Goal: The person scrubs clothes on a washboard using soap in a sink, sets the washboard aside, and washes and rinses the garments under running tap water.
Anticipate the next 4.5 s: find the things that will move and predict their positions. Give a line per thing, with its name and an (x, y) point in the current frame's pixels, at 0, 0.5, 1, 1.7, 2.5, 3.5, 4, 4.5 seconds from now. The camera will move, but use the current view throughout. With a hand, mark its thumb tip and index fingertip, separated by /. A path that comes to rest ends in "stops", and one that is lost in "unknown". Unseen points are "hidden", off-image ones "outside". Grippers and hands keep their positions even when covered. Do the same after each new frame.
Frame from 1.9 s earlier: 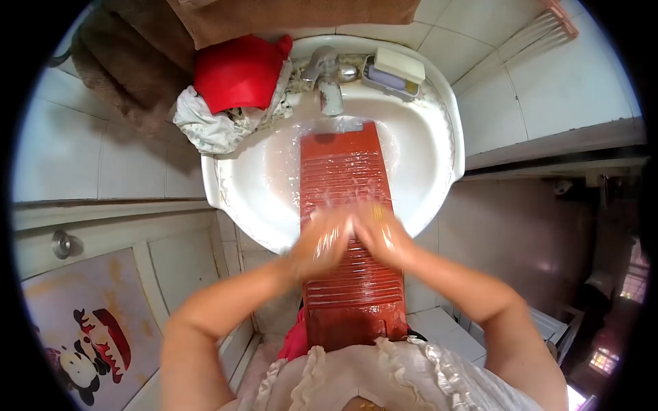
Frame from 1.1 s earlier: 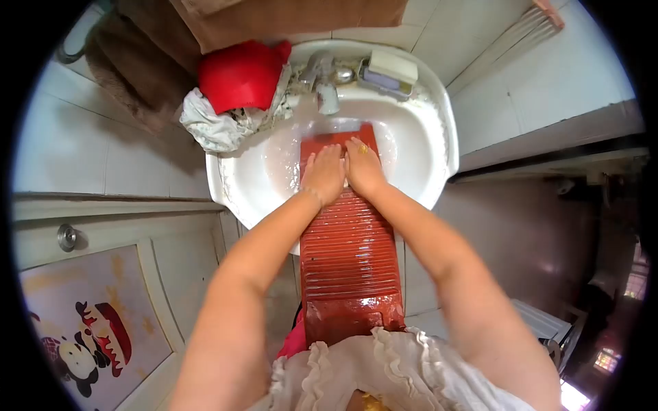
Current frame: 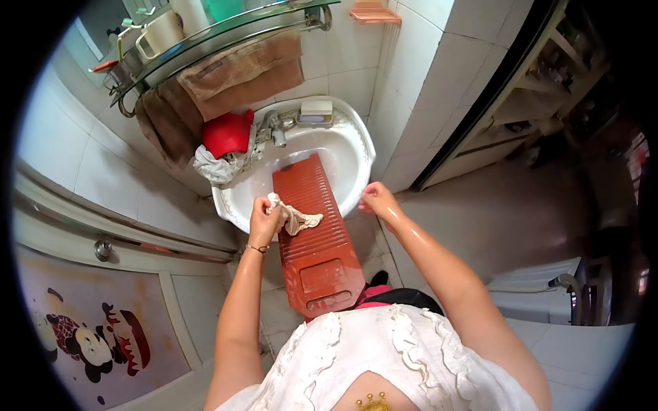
cream-colored underwear: (293, 217) (315, 194) (313, 185) (332, 161) (292, 210) (304, 232) (312, 202) (327, 184)
left hand: (280, 207)/(272, 206) (290, 170)/(286, 168) (242, 181)/(235, 180) (302, 139)/(304, 138) (249, 232)/(262, 223) (277, 220)/(274, 211) (273, 168)/(274, 167) (299, 181)/(301, 178)
right hand: (360, 195)/(363, 192) (345, 179)/(341, 179) (341, 157)/(339, 162) (348, 125)/(342, 128) (341, 196)/(340, 200) (324, 218)/(331, 215) (321, 167)/(324, 169) (329, 154)/(324, 153)

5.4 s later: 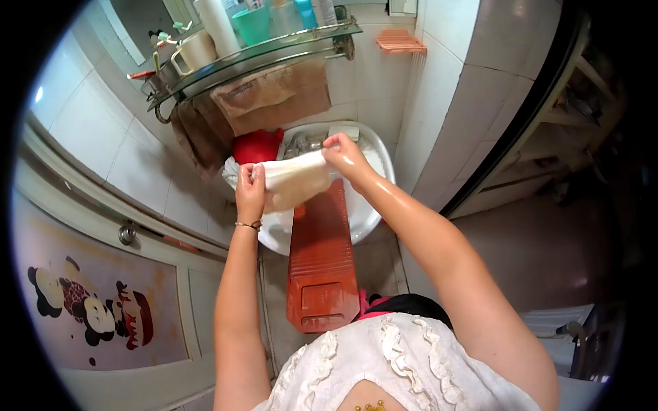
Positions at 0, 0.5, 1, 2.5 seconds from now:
cream-colored underwear: (295, 180) (316, 224) (325, 231) hidden
left hand: (264, 170)/(261, 171) (292, 241)/(295, 238) (308, 223)/(308, 215) unknown
right hand: (324, 159)/(324, 152) (339, 234)/(336, 235) (435, 244)/(433, 244) unknown

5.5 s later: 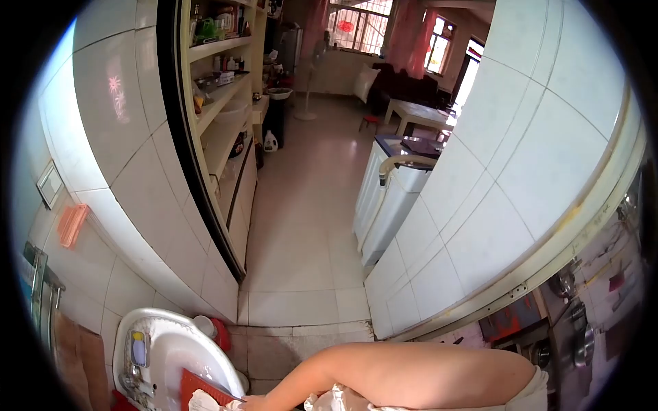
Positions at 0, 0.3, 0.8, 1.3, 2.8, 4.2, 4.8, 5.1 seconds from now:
cream-colored underwear: (209, 403) (212, 404) outside outside (220, 403) (215, 402) (214, 407) (203, 405)
white laundry soap bar: hidden hidden hidden (204, 407) (210, 407) (219, 403) (184, 370) (138, 345)
left hand: outside/(215, 406) (223, 409)/(206, 401) outside/(199, 410) outside (220, 409)/(204, 399) (222, 404)/(209, 392) (194, 378)/(183, 365) (149, 351)/(140, 340)

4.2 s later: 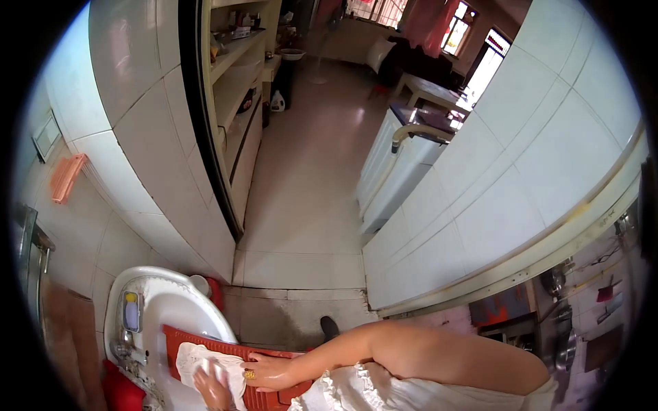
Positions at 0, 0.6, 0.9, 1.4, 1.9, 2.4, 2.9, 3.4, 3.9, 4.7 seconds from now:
cream-colored underwear: (211, 370) (211, 376) (199, 374) (194, 371) (198, 375) (258, 378) (227, 376) (211, 371) (208, 372) (183, 359)
white laundry soap bar: (214, 370) (179, 334) (131, 308) (118, 321) stops
left hand: (218, 372)/(204, 359) (189, 343)/(178, 329) (142, 314)/(133, 302) (227, 372)/(208, 363) (196, 388)/(198, 385) (224, 383)/(223, 382) (218, 374)/(208, 367) (202, 374)/(193, 365) (208, 377)/(197, 367) (186, 364)/(179, 359)
right hand: (261, 391)/(253, 383) (256, 391)/(248, 382) (256, 389)/(247, 381) (256, 387)/(246, 380) (240, 377)/(218, 353) (243, 379)/(226, 373) (231, 376)/(214, 372) (206, 366)/(195, 361) (207, 369)/(195, 365) (180, 358)/(177, 352)

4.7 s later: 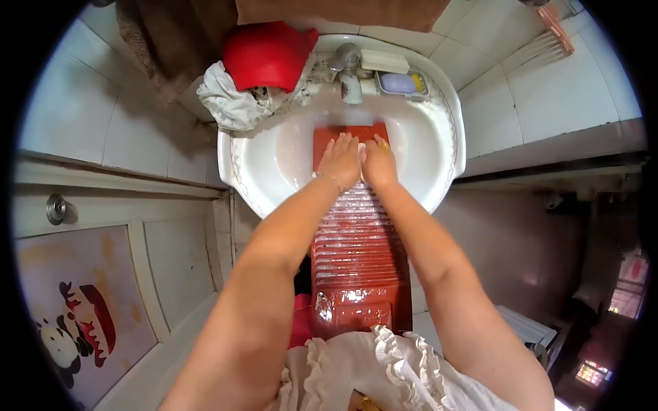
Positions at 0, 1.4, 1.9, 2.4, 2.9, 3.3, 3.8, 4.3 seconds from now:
left hand: (355, 162)/(357, 151) (362, 170)/(365, 154) (360, 170)/(361, 152) (355, 164)/(355, 143) (358, 162)/(360, 147) (356, 170)/(359, 154) (357, 162)/(359, 145) (350, 155)/(351, 138)
right hand: (365, 156)/(370, 151) (368, 171)/(371, 154) (369, 162)/(369, 148) (362, 167)/(364, 154) (367, 160)/(364, 149) (363, 169)/(365, 151) (366, 161)/(368, 148) (361, 161)/(360, 152)

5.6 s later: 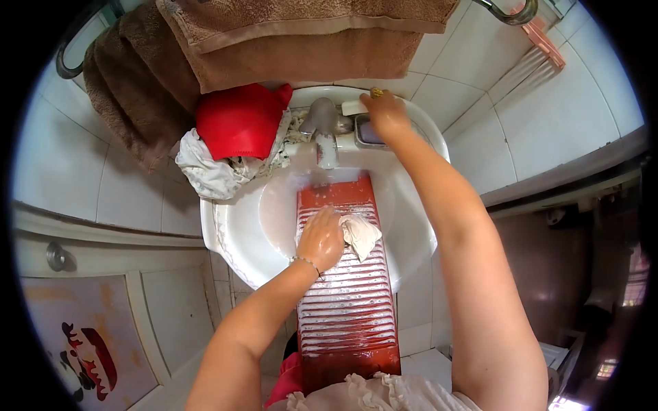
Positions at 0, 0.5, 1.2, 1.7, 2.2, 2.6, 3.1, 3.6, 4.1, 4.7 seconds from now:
cream-colored underwear: (352, 234) (354, 244) (355, 247) (354, 250) (339, 241) (360, 222) (361, 222) (357, 228) (333, 210) (342, 277)
white laundry soap bar: (359, 106) (368, 226) (329, 222) (285, 243) (343, 222) (393, 210) (553, 34) (546, 36) hidden hidden
left hand: (339, 229)/(336, 214) (339, 231)/(337, 214) (344, 233)/(348, 219) (342, 235)/(341, 224) (345, 232)/(344, 215) (338, 230)/(339, 213) (341, 230)/(338, 214) (342, 240)/(345, 223) (334, 227)/(335, 211) (336, 276)/(346, 258)
right hand: (375, 112)/(368, 104) (383, 241)/(386, 220) (336, 242)/(331, 215) (306, 250)/(290, 230) (335, 234)/(338, 205) (398, 179)/(389, 178) (576, 42)/(561, 37) (365, 206)/(363, 187) (337, 216)/(337, 205) (349, 272)/(347, 262)

